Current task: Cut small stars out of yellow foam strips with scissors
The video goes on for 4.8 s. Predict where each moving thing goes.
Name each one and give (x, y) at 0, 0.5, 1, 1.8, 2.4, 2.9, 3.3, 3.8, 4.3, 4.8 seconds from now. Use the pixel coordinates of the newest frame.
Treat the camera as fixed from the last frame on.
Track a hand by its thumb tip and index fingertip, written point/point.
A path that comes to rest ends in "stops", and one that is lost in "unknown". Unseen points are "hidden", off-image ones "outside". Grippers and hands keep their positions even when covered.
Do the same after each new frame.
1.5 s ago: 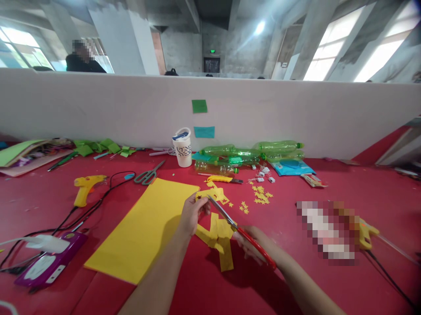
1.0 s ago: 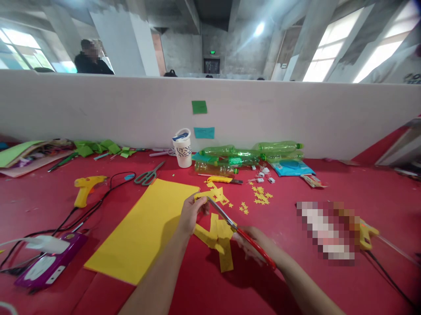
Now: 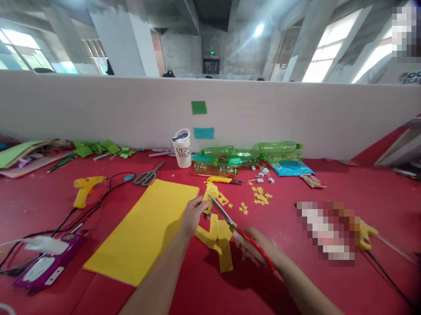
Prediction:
left hand: (209, 201)/(212, 206) (209, 201)/(211, 206) (204, 197)/(206, 200) (203, 198)/(204, 201) (206, 201)/(205, 206) (204, 202)/(204, 207) (205, 204)/(204, 208) (210, 201)/(212, 209) (206, 199)/(209, 205) (207, 199)/(210, 206)
right hand: (234, 232)/(240, 246) (233, 232)/(241, 245) (232, 232)/(241, 245) (232, 238)/(241, 245) (233, 240)/(242, 246) (234, 238)/(240, 247) (233, 236)/(240, 247) (234, 231)/(240, 244) (234, 235)/(241, 244) (235, 235)/(241, 244)

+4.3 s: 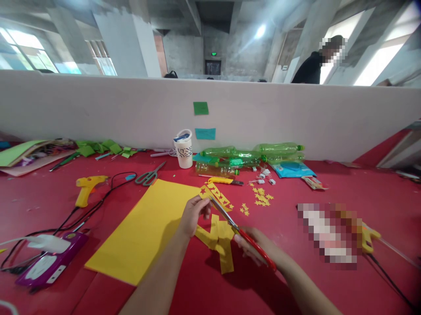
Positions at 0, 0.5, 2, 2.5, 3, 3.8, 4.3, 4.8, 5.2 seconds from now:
yellow foam strip with star cutouts: (212, 197) (212, 197) (210, 200) (209, 197) (213, 198) (213, 198) (212, 196) (210, 201) (212, 206)

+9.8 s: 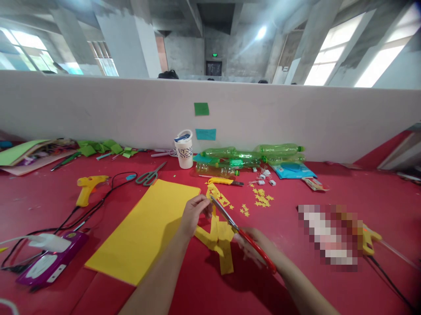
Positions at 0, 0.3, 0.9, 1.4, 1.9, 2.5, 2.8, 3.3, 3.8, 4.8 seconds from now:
yellow foam strip with star cutouts: (212, 197) (212, 196) (210, 198) (209, 198) (210, 195) (211, 195) (212, 196) (214, 196) (214, 197) (210, 213)

